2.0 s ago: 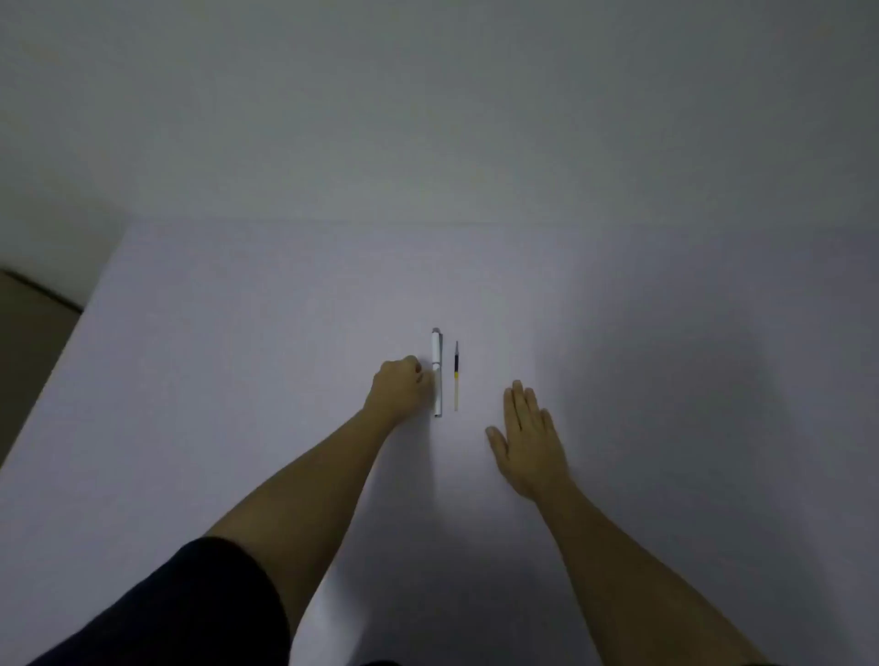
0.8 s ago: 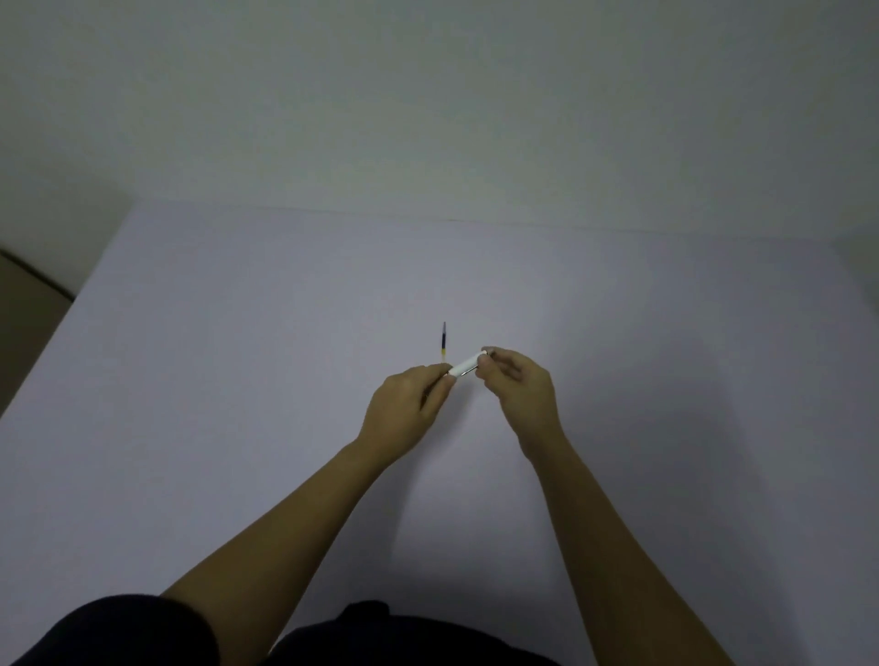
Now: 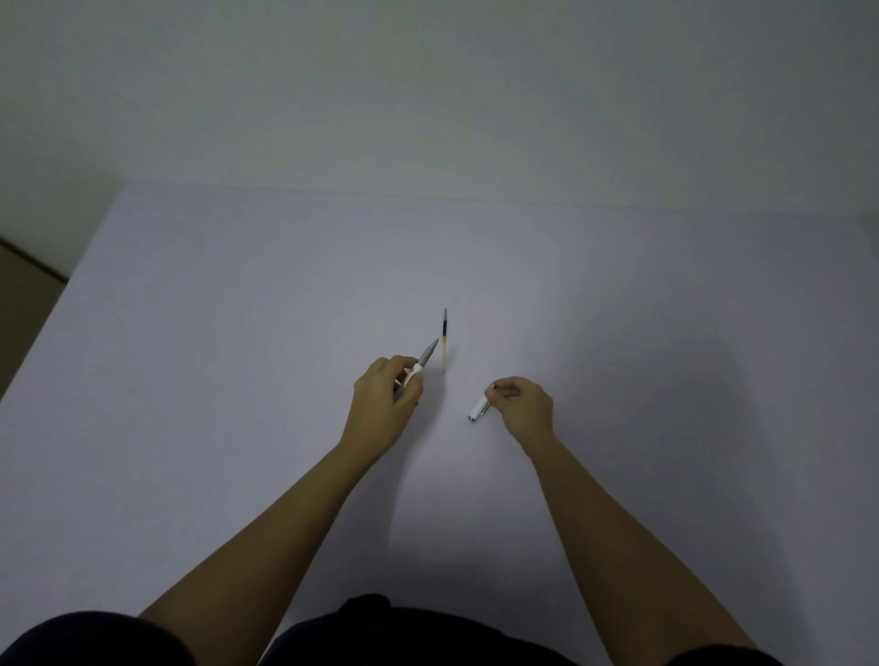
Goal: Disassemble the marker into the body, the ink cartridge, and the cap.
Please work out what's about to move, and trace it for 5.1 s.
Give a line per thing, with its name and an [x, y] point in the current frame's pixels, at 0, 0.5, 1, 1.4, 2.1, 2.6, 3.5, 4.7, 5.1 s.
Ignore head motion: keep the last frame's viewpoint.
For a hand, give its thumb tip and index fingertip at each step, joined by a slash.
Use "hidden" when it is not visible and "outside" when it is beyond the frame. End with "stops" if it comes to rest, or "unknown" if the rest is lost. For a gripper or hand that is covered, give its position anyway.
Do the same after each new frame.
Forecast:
white marker body: [408, 379] [411, 368] [440, 383] [442, 395] [437, 401] [439, 401] [443, 407] [446, 394] [445, 390]
silver tapered tip section: [427, 352] [434, 346] [482, 392] [492, 404] [480, 421] [482, 429] [498, 432] [497, 422] [494, 391]
left hand: [414, 370]/[420, 368] [419, 360]/[428, 353] [428, 388]/[437, 372] [435, 397]/[420, 413] [428, 406]/[427, 399] [429, 409]/[429, 400] [434, 413]/[434, 412] [439, 399]/[448, 396] [449, 400]/[456, 396]
right hand: [490, 392]/[494, 390] [501, 368]/[503, 366] [476, 358]/[477, 378] [476, 395]/[469, 371] [480, 383]/[477, 389] [477, 389]/[474, 400] [486, 383]/[495, 403] [493, 371]/[503, 364] [485, 338]/[500, 321]

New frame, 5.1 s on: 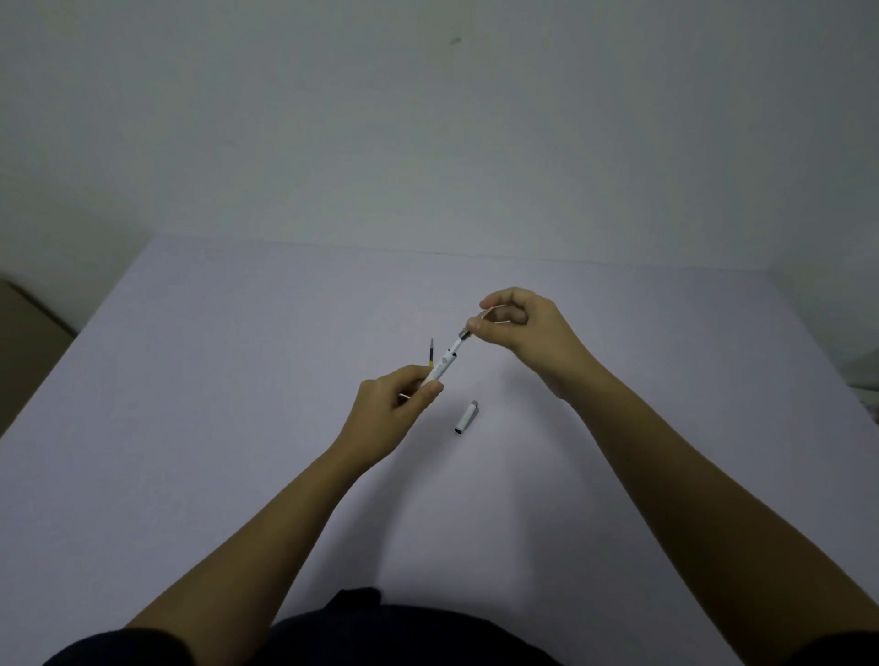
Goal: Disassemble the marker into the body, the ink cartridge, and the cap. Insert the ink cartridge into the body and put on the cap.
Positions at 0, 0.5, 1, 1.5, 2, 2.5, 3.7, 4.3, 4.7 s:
white marker body: [434, 375] [435, 373] [426, 383] [427, 375] [426, 378] [423, 385] [399, 353] [403, 357] [414, 352]
silver tapered tip section: [471, 328] [455, 285] [486, 428] [480, 419] stops
white ink cartridge with black tip: [456, 345] [445, 333] [433, 346] [432, 339] [431, 342] [434, 334] [446, 359] stops
clear ink cartridge with yellow band: [431, 356] [431, 356] [431, 356] [431, 356] hidden hidden [432, 368] [438, 309] [444, 305]
left hand: [437, 381]/[443, 381] [436, 377]/[434, 395] [428, 387]/[423, 406] [431, 377]/[426, 398] [429, 380]/[423, 404] [426, 386]/[413, 409] [403, 353]/[393, 375] [405, 359]/[397, 375] [414, 355]/[405, 373]
right hand: [465, 324]/[476, 312] [451, 275]/[459, 265] [483, 423]/[490, 422] [478, 413]/[487, 414] [471, 350]/[466, 354] [438, 310]/[436, 310] [430, 347]/[440, 342] [444, 292]/[446, 286] [452, 286]/[453, 280]

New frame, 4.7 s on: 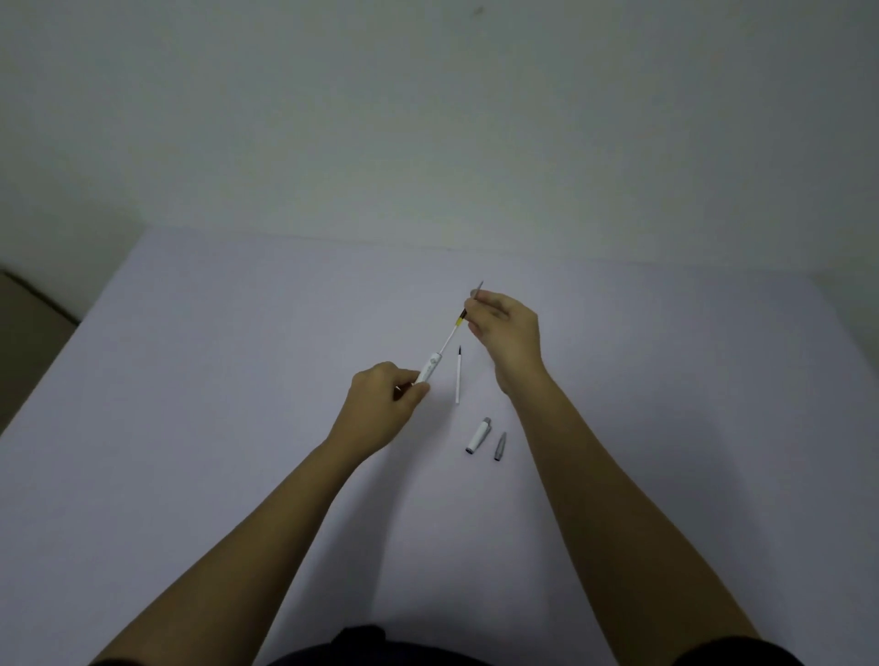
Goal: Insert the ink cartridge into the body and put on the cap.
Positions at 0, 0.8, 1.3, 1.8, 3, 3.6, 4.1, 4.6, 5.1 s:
white marker body: [424, 375] [436, 355] [427, 360] [437, 384] [438, 364] stops
silver tapered tip section: [500, 446] [500, 446] [502, 451] [509, 335] [481, 356] stops
clear ink cartridge with yellow band: [459, 321] [456, 317] [446, 325] [466, 356] hidden hidden hidden hidden hidden
left hand: [424, 379]/[413, 398] [433, 359]/[418, 382] [424, 364]/[407, 387] [434, 385]/[419, 403] [430, 365]/[444, 360] [421, 370]/[433, 370] [420, 364]/[431, 363] stops
right hand: [467, 301]/[470, 294] [508, 386]/[507, 387] [505, 432]/[514, 425] [517, 325]/[520, 320] [489, 343]/[482, 358] [483, 352]/[476, 358] [485, 349]/[476, 347] [484, 346]/[476, 348] [483, 341]/[477, 352]

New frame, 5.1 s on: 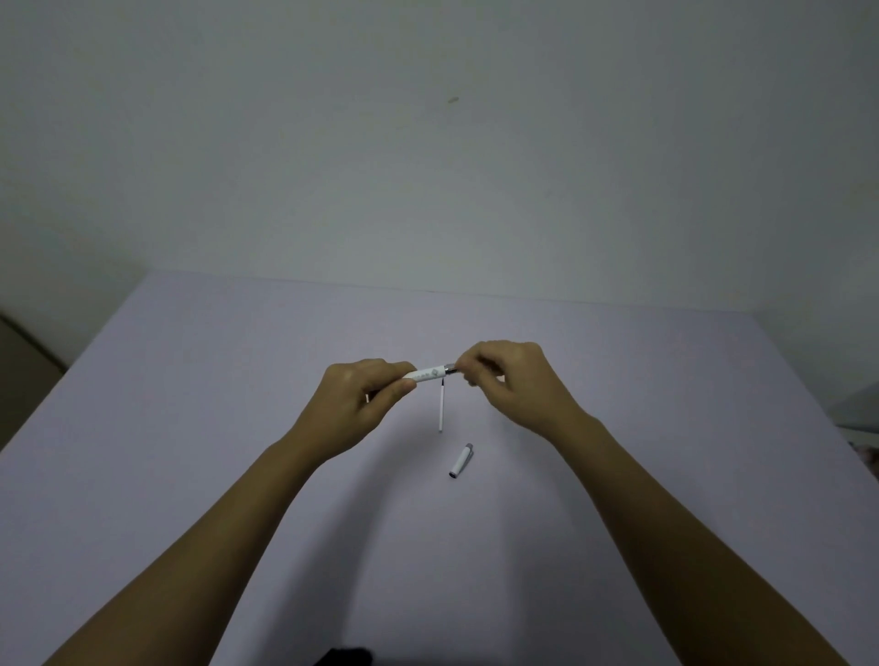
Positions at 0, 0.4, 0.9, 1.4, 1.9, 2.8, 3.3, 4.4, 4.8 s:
white marker body: [418, 376] [420, 375] [417, 378] [422, 385] [422, 384] [399, 392] [395, 378] [403, 374] [408, 380]
white marker cap: [461, 461] [461, 461] [461, 461] [461, 461] [461, 461] [461, 461] [460, 455] [442, 350] [434, 344]
silver tapered tip section: [455, 368] [454, 366] [464, 367] [458, 378] [458, 378] [438, 378] [433, 364] hidden hidden
left hand: [409, 377]/[419, 375] [412, 377]/[421, 374] [410, 382]/[419, 377] [412, 385]/[421, 383] [413, 386]/[423, 383] [390, 395]/[399, 394] [388, 380]/[396, 382] [397, 377]/[397, 387] [411, 382]/[397, 398]
right hand: [460, 358]/[455, 368] [453, 362]/[449, 358] [449, 379]/[455, 361] [457, 373]/[463, 374] [460, 372]/[469, 374] [487, 368]/[481, 371] [459, 453]/[467, 452] [448, 349]/[452, 348] [439, 339]/[439, 335]

